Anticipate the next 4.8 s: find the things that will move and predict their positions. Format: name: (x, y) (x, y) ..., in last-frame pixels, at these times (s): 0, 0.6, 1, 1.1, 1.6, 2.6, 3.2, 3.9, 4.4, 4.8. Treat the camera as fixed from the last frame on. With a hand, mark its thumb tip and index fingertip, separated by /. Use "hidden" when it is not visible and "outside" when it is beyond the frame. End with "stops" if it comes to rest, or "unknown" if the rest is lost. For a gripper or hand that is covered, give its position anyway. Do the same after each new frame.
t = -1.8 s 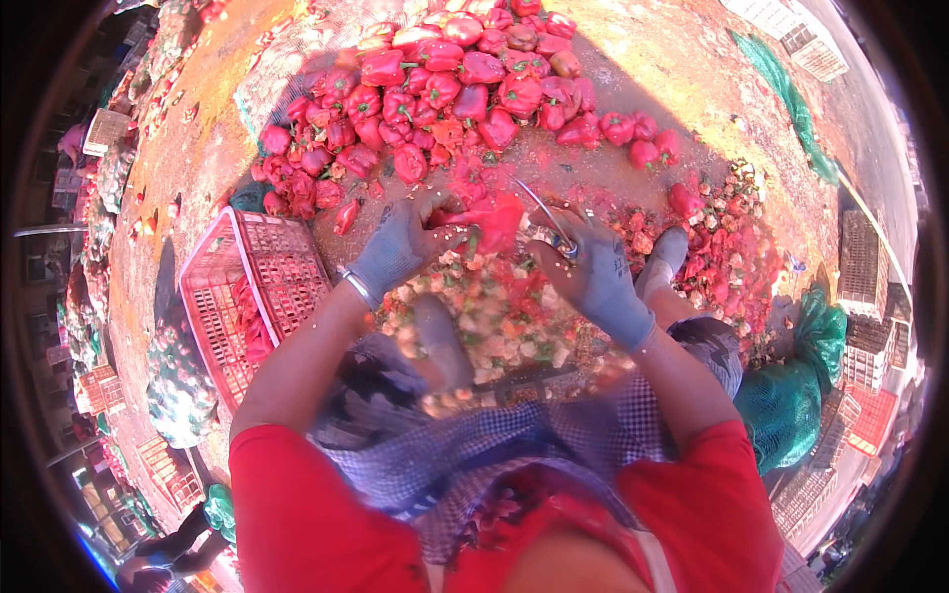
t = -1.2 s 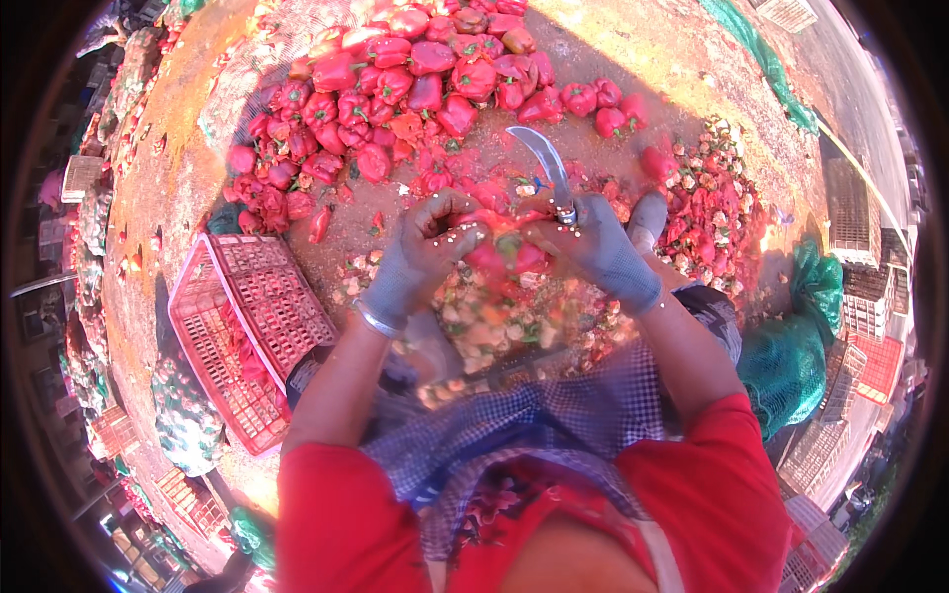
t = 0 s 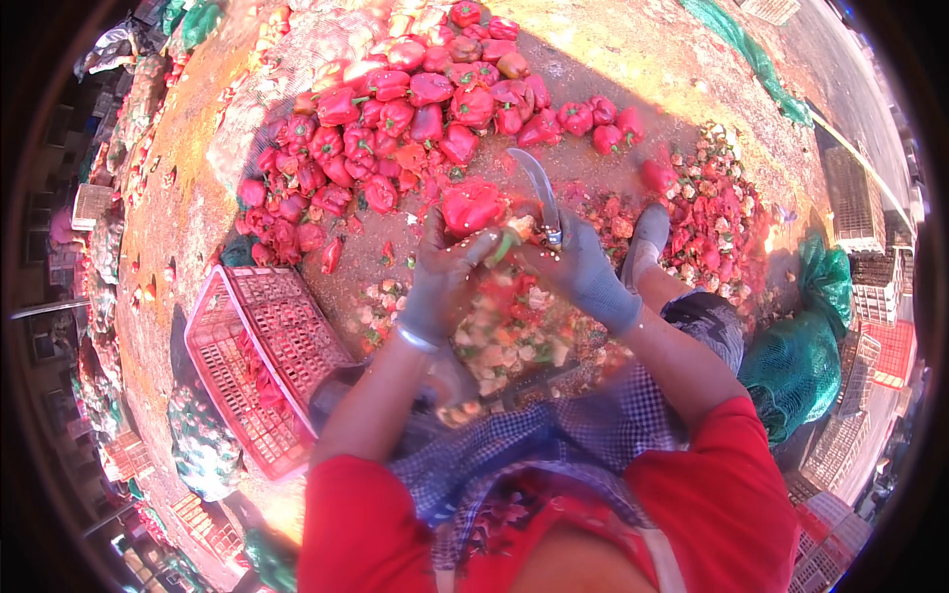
curved knife: (543, 193) (555, 174) (532, 223) (534, 217) (575, 210) (603, 165) (600, 137) (545, 196) (518, 191) (511, 227)
red bell pepper: (474, 208) (477, 213) (285, 241) (239, 308) hidden hidden hidden hidden hidden hidden
red bell pepper: hidden hidden hidden hidden hidden hidden hidden (480, 184) (484, 197) (456, 189)
left hand: (495, 259)/(485, 213) (501, 249)/(481, 201) (304, 268)/(282, 243) (250, 330)/(233, 312) (328, 197)/(313, 189) (479, 139)/(448, 125) (584, 216)/(538, 193) (507, 210)/(450, 162) (506, 220)/(447, 173) (474, 207)/(432, 173)
right hand: (519, 249)/(528, 209) (523, 236)/(531, 209) (538, 264)/(541, 223) (531, 265)/(538, 242) (559, 257)/(557, 243) (591, 228)/(572, 188) (604, 201)/(598, 187) (533, 244)/(534, 211) (521, 238)/(527, 215) (529, 277)/(535, 255)

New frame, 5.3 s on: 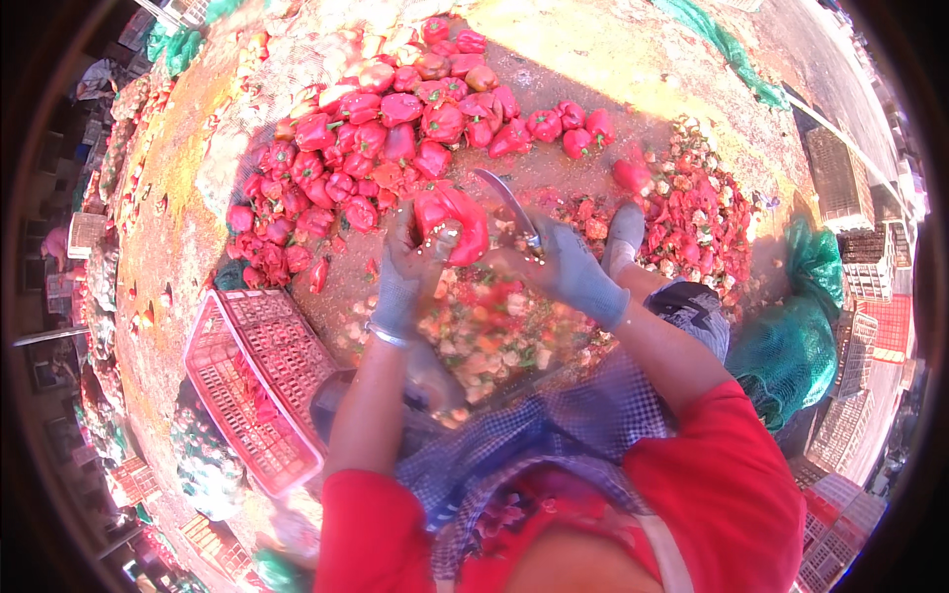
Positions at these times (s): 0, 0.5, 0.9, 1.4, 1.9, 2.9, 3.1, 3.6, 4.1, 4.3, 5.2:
curved knife: (513, 206) (515, 211) (528, 199) (504, 197) (475, 190) (403, 202) (415, 205) (477, 207) (473, 226) (475, 218) (481, 207)
red bell pepper: (451, 222) (484, 258) (478, 269) (472, 259) (444, 264) (409, 240) (412, 255) (465, 249) (471, 261) (464, 253) (467, 250)
left hand: (459, 227)/(439, 197) (481, 268)/(475, 227) (459, 274)/(474, 233) (465, 259)/(468, 223) (420, 256)/(423, 229) (384, 226)/(395, 210) (388, 235)/(407, 211) (446, 224)/(464, 216) (457, 226)/(476, 217) (440, 216)/(458, 211) (451, 222)/(466, 217)
right hand: (493, 262)/(508, 231) (497, 282)/(506, 249) (503, 277)/(504, 258) (493, 273)/(496, 227) (469, 256)/(462, 207) (417, 282)/(411, 234) (423, 284)/(417, 243) (465, 280)/(465, 254) (472, 292)/(468, 271) (464, 293)/(471, 260) (467, 293)/(468, 275)

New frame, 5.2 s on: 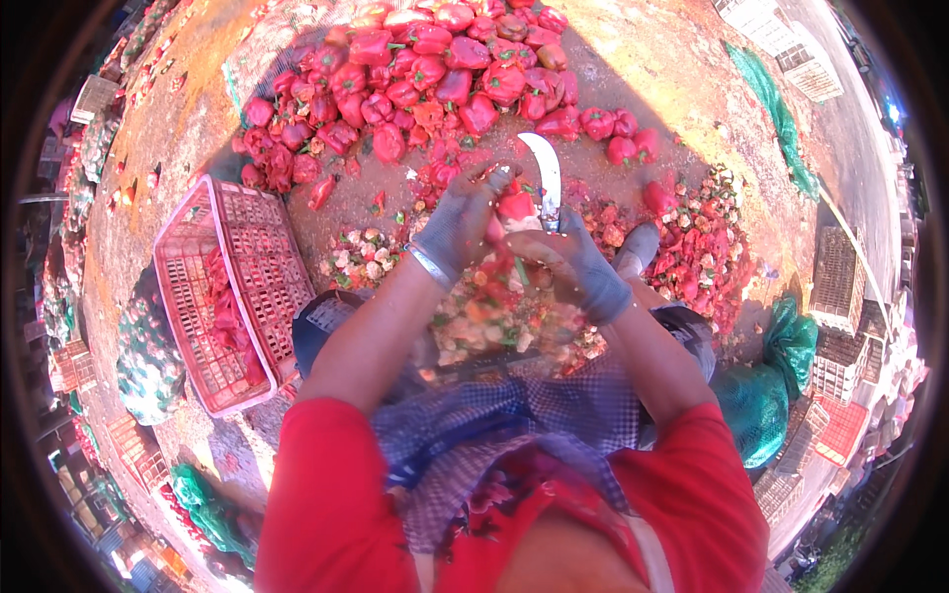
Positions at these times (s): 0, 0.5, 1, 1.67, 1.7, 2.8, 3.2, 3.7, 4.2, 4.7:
curved knife: (549, 173) (527, 218) (549, 220) hidden hidden (505, 193) (508, 204) (510, 226) (536, 185) (553, 171)
red bell pepper: (513, 211) (349, 188) hidden hidden hidden hidden hidden hidden hidden hidden
red bell pepper: (389, 142) (389, 142) (389, 142) (386, 145) (385, 144) (484, 187) (479, 179) (470, 164) (501, 190) (505, 184)
left hand: (504, 178)/(515, 178) (298, 152)/(337, 145) (275, 188)/(264, 176) (405, 154)/(377, 148) (405, 153)/(378, 146) (484, 221)/(459, 169) (482, 207)/(456, 162) (471, 190)/(433, 147) (479, 213)/(476, 174) (484, 213)/(460, 150)
right hand: (509, 253)/(508, 236) (512, 266)/(512, 249) (534, 263)/(535, 253) (549, 261)/(549, 251) (549, 258)/(549, 249) (505, 237)/(516, 223) (511, 240)/(522, 225) (515, 265)/(521, 252) (509, 235)/(529, 189) (523, 222)/(520, 196)

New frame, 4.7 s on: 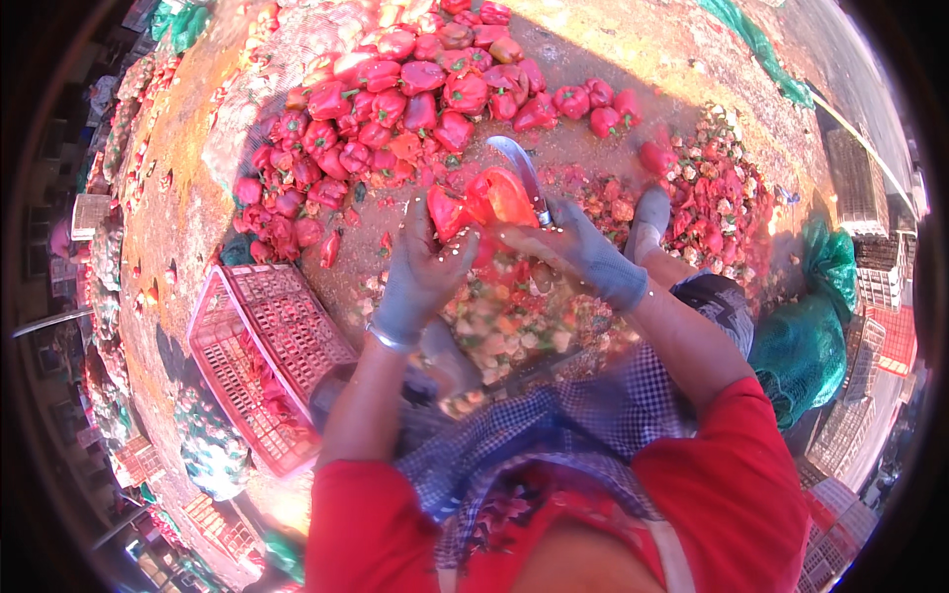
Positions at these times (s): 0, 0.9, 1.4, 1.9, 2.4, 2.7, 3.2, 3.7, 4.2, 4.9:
curved knife: (526, 175) (536, 169) (533, 170) (538, 171) (524, 196) (542, 176) (556, 156) (574, 158) (623, 189) (518, 208)
red bell pepper: (480, 205) (476, 213) (493, 208) (482, 216) (459, 210) (415, 202) (292, 272) hidden hidden hidden
left hand: (473, 237)/(431, 182) (461, 227)/(449, 197) (491, 234)/(465, 194) (458, 222)/(455, 200) (446, 219)/(426, 193) (388, 205)/(389, 192) (294, 251)/(259, 235) (311, 252)/(291, 232) (457, 206)/(433, 191) (474, 213)/(434, 159)
right hand: (508, 238)/(504, 209) (523, 241)/(517, 219) (511, 231)/(497, 225) (525, 266)/(508, 240) (519, 249)/(544, 224) (524, 226)/(543, 207) (538, 204)/(547, 201) (558, 208)/(563, 205) (587, 235)/(584, 232) (515, 254)/(514, 232)

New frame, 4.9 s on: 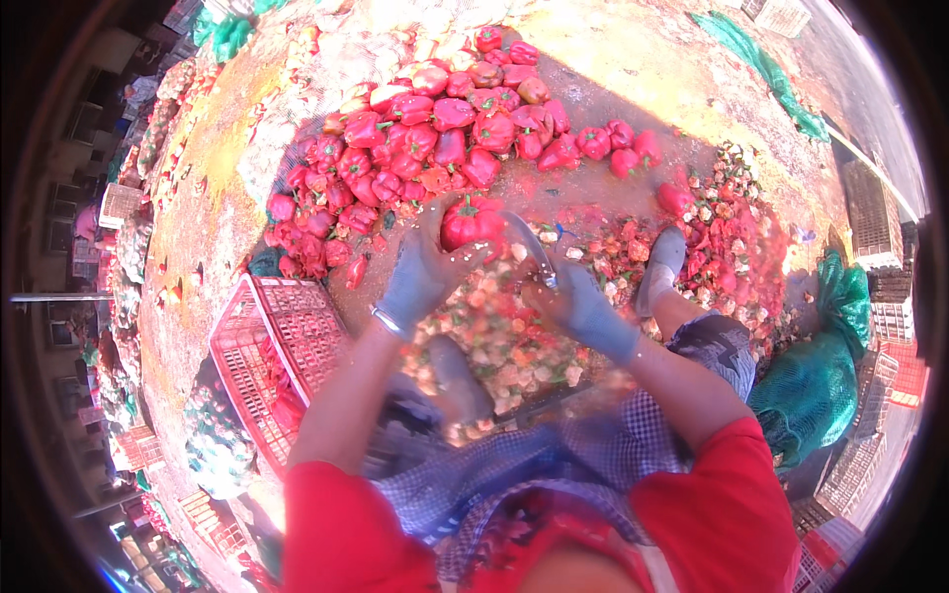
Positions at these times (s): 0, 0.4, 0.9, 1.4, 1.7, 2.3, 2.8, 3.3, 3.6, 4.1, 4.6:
curved knife: (532, 246) (527, 252) (527, 245) (531, 258) (524, 259) (540, 219) (545, 218) (530, 239) (535, 223) (543, 246) (298, 130)
red bell pepper: (473, 225) (485, 239) (495, 230) (507, 225) (503, 219) (522, 251) (525, 275) (527, 288) (521, 287) (476, 258) (381, 243)
left hand: (491, 249)/(457, 197) (504, 259)/(463, 208) (509, 250)/(472, 206) (506, 240)/(477, 201) (494, 237)/(465, 193) (519, 270)/(506, 227) (521, 292)/(516, 243) (527, 295)/(525, 252) (513, 287)/(513, 251) (477, 250)/(475, 228) (374, 230)/(381, 222)
right hand: (528, 289)/(529, 269) (524, 291)/(526, 274) (532, 288)/(534, 268) (533, 295)/(537, 274) (536, 300)/(539, 278) (532, 283)/(540, 224) (542, 277)/(541, 243) (539, 278)/(534, 250) (539, 270)/(536, 247) (528, 263)/(526, 230) (311, 184)/(323, 179)

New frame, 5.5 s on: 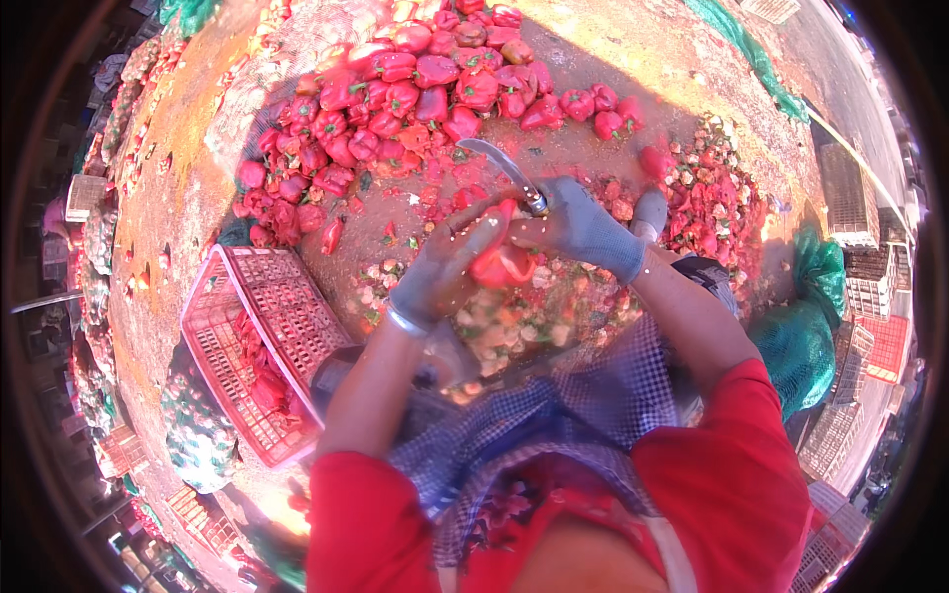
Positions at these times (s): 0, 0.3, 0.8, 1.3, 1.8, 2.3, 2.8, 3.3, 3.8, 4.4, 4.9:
curved knife: (504, 165) (547, 160) (505, 212) (548, 182) (633, 173) (648, 179) (563, 164) (532, 155) (538, 190) (562, 206) (609, 194)
red pepper piece: (470, 199) (470, 199) (470, 199) (470, 199) (470, 199) (450, 199) (476, 180) (513, 177) (349, 204) hidden hidden
left hand: (495, 270)/(502, 204) (510, 226)/(528, 207) (503, 242)/(505, 224) (250, 316)/(235, 303) (461, 224)/(451, 206) (457, 209)/(451, 194) (464, 186)/(458, 170) (511, 181)/(500, 175) (328, 212)/(317, 207) (320, 221)/(309, 214) (449, 115)/(414, 108)
right hand: (508, 239)/(510, 199) (541, 236)/(532, 216) (538, 236)/(537, 205) (558, 219)/(568, 206) (602, 209)/(597, 205) (605, 219)/(603, 209) (544, 210)/(554, 196) (520, 212)/(525, 190) (535, 241)/(541, 211) (569, 239)/(571, 221) (583, 226)/(581, 218)

